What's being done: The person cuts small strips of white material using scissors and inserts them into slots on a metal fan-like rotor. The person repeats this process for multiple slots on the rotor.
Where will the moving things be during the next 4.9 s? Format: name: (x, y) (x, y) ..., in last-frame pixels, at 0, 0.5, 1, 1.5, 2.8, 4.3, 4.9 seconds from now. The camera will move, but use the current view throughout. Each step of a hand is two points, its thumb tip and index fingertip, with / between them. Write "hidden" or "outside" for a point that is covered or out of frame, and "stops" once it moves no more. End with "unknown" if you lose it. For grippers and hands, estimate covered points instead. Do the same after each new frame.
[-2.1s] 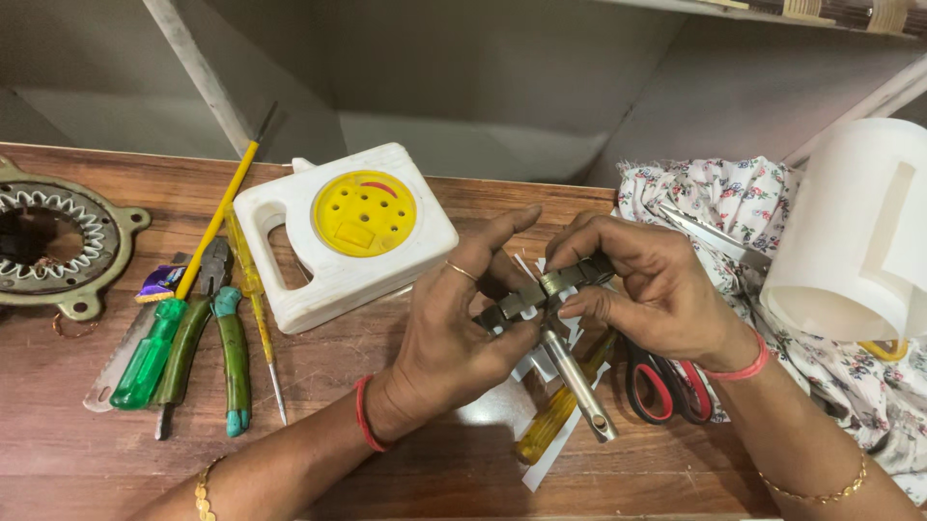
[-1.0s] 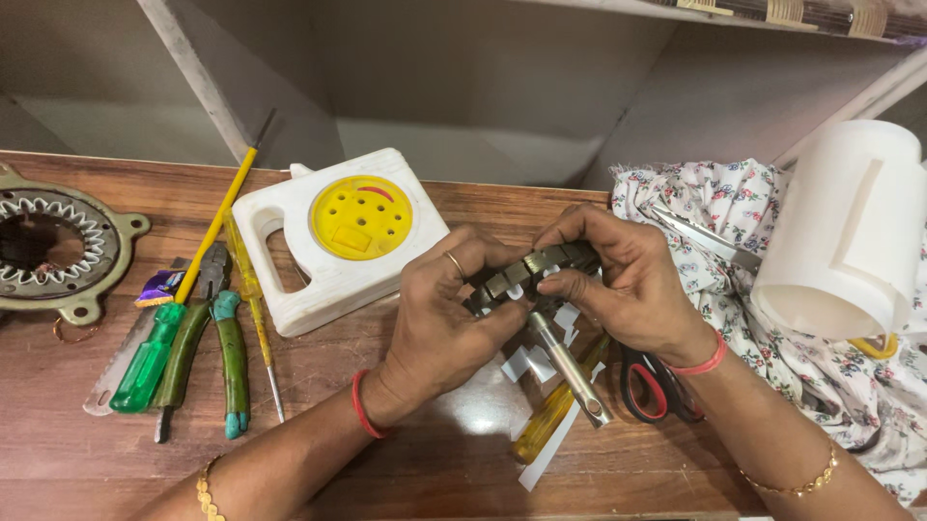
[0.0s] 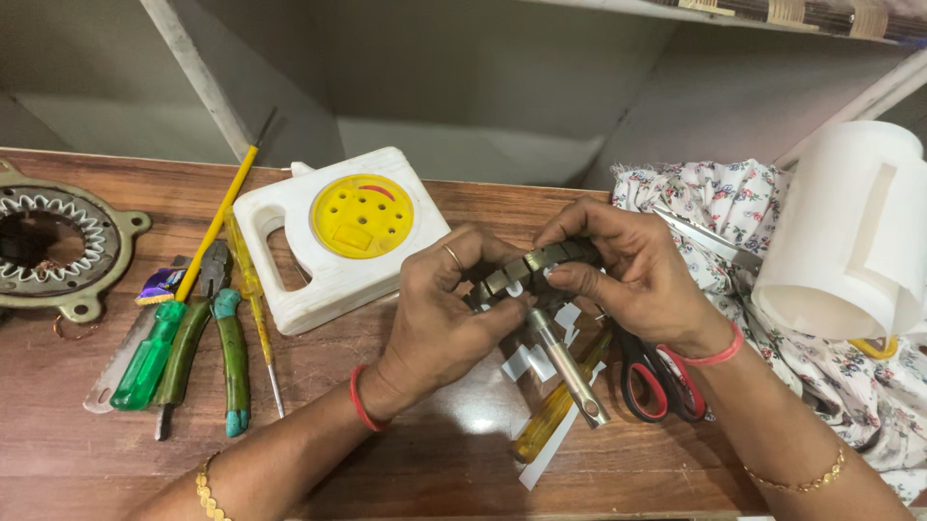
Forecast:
slotted metal rotor with shaft: (532, 279) (528, 280) (527, 279) (525, 281) (524, 253) (528, 263) (531, 266)
small white insulation piece: (514, 288) (509, 282) (511, 279) (504, 269) (504, 210) (511, 231) hidden
left hand: (524, 301)/(516, 272) (522, 295)/(514, 270) (525, 293)/(514, 266) (520, 287)/(511, 258) (491, 239)/(493, 220) (498, 255)/(494, 245) (531, 267)/(520, 241)
right hand: (550, 276)/(543, 250) (543, 274)/(537, 250) (550, 263)/(539, 240) (547, 276)/(540, 211) (559, 234)/(562, 215) (564, 252)/(565, 228) (564, 264)/(566, 241)

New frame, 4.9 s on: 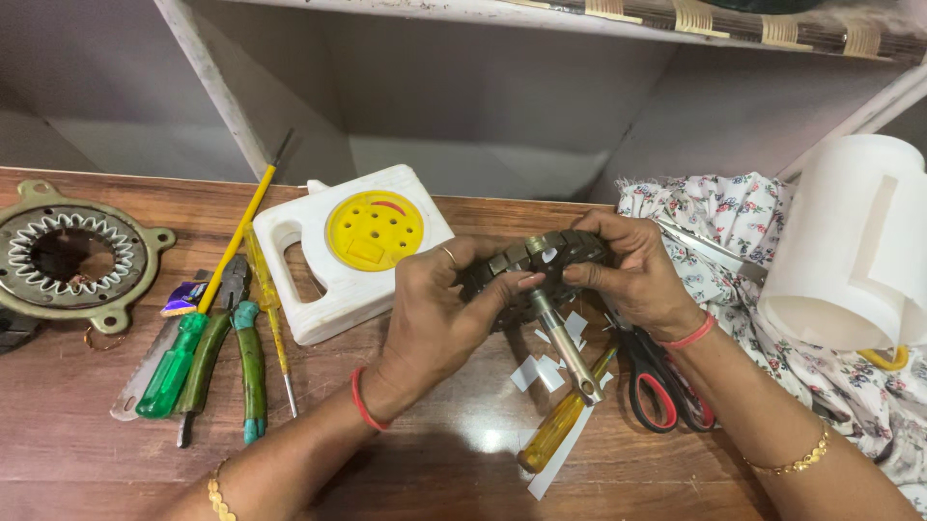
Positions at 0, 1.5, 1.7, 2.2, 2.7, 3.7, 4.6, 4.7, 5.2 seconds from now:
slotted metal rotor with shaft: (533, 276) (521, 290) (505, 289) (495, 282) (496, 281) (469, 279) stops
small white insulation piece: hidden hidden hidden hidden hidden hidden (431, 219) (430, 218) (469, 198)
left hand: (532, 277)/(521, 253) (523, 272)/(505, 226) (503, 244)/(506, 259) (494, 250)/(486, 243) (493, 262)/(484, 239) (435, 264)/(439, 234) (418, 230)/(430, 206) (416, 230)/(430, 206) (413, 233)/(432, 219)
right hand: (565, 274)/(566, 253) (547, 276)/(547, 203) (533, 272)/(529, 225) (541, 276)/(535, 240) (540, 273)/(535, 237) (519, 218)/(504, 193) (444, 231)/(454, 228) (453, 231)/(459, 227) (482, 195)/(496, 193)

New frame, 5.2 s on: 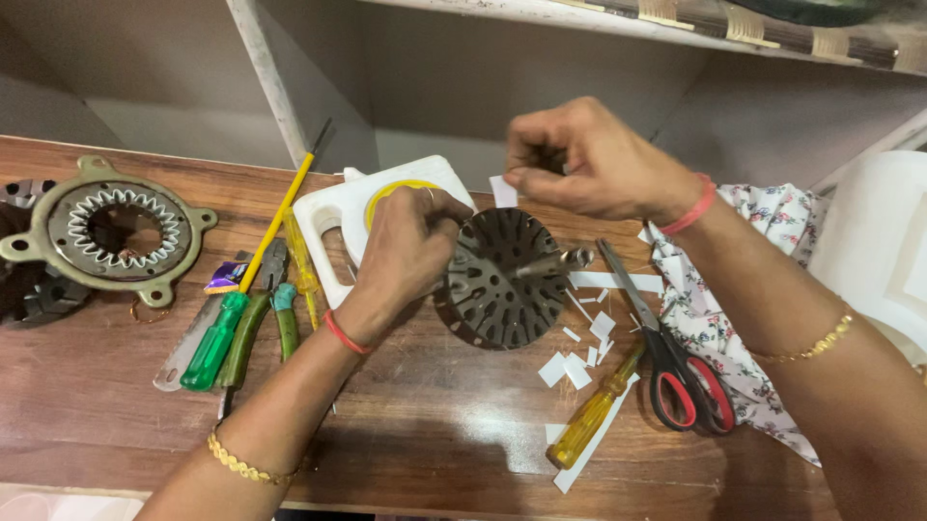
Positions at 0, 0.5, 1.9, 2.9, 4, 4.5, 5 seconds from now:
small white insulation piece: (503, 191) (547, 220) (591, 312) stops
left hand: (443, 225)/(462, 212) (554, 233)/(548, 233) (571, 326)/(572, 335) (597, 330)/(593, 323) (582, 312)/(586, 321) stops
right hand: (516, 189)/(529, 188) (569, 222)/(564, 224) (611, 313)/(596, 304) (607, 306)/(591, 292) (602, 322)/(593, 298) (612, 321)/(603, 293) (609, 323)/(601, 301)

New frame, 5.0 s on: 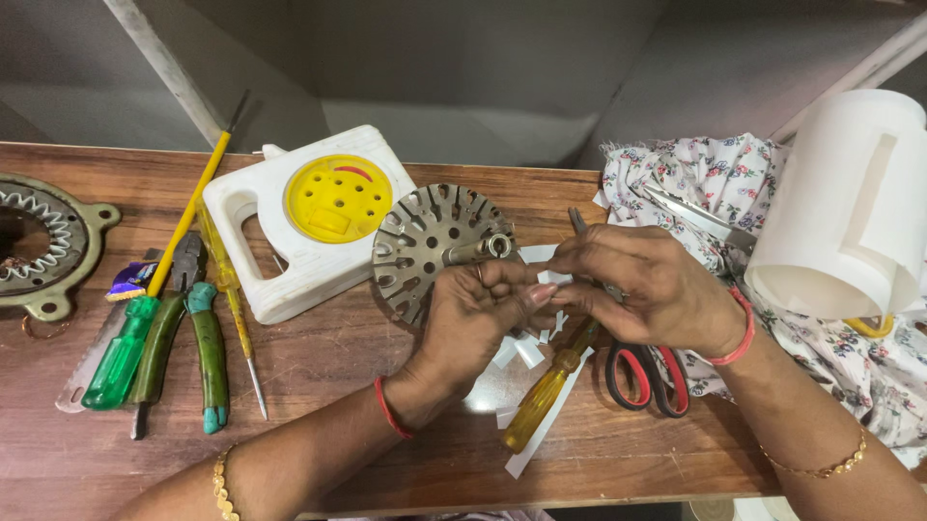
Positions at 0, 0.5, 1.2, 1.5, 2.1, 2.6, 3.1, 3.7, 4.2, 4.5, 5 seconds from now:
black and red scissors: (636, 353) (636, 353) (636, 353) (636, 353) (636, 353) (636, 353) (636, 353) (616, 329) (624, 374) (621, 371) (615, 366)
left hand: (543, 291)/(547, 290) (536, 280)/(544, 289) (528, 274)/(537, 284) (529, 275)/(540, 286) (543, 283)/(545, 294) (542, 290)/(547, 297) (542, 293)/(541, 297) (538, 283)/(533, 287) (540, 287)/(537, 291) stops
right hand: (567, 295)/(558, 271) (560, 297)/(558, 266) (552, 294)/(554, 260) (550, 296)/(547, 262) (555, 302)/(548, 274) (555, 308)/(543, 281) (587, 301)/(580, 271) (627, 374)/(649, 329) (674, 444)/(664, 345) (649, 459)/(645, 368) (628, 444)/(626, 355)

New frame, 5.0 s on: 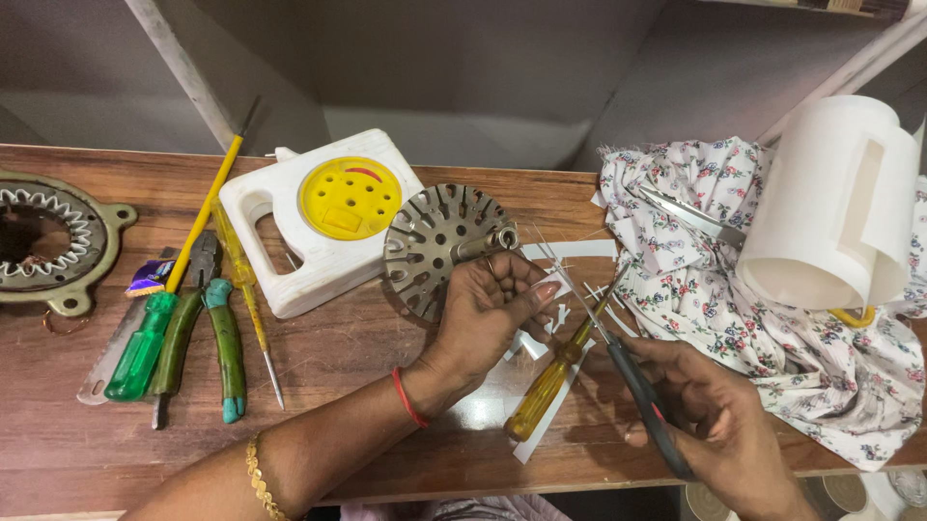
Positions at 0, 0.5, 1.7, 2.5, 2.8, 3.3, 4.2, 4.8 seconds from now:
right hand: (627, 432)/(624, 350) (633, 428)/(623, 346) (654, 408)/(615, 380) (645, 409)/(621, 380) (645, 413)/(619, 384) (642, 410)/(614, 379) stops

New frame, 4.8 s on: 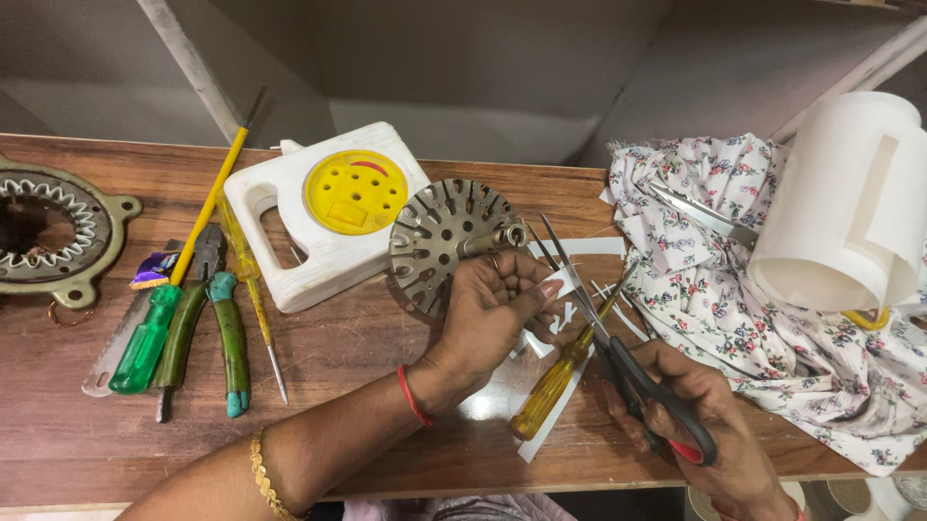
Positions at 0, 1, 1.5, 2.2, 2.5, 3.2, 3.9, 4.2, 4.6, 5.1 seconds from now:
black and red scissors: (613, 347) (613, 358) (605, 379) (635, 312) (562, 262) (570, 308) (617, 284) stops
small white insulation piece: (559, 282) (563, 293) (564, 303) (554, 284) (512, 304) hidden hidden (516, 332) (539, 295) (549, 284)
long white insulation strip: (578, 246) (578, 246) (578, 246) (564, 217) (575, 228) stops
left hand: (554, 285)/(555, 286) (556, 294)/(556, 294) (555, 304)/(557, 303) (546, 288)/(549, 292) (512, 311)/(507, 318) (489, 343)/(493, 322) (484, 341)/(480, 338) (493, 341)/(496, 334) (519, 306)/(515, 301) (543, 297)/(537, 294)
right hand: (653, 408)/(616, 377) (647, 421)/(625, 393) (623, 434)/(617, 413) (644, 336)/(668, 314) (559, 292)/(586, 259) (561, 262)/(580, 235) (530, 342)/(532, 320) (538, 335)/(545, 324) (561, 299)/(566, 285) (572, 289)/(566, 272)

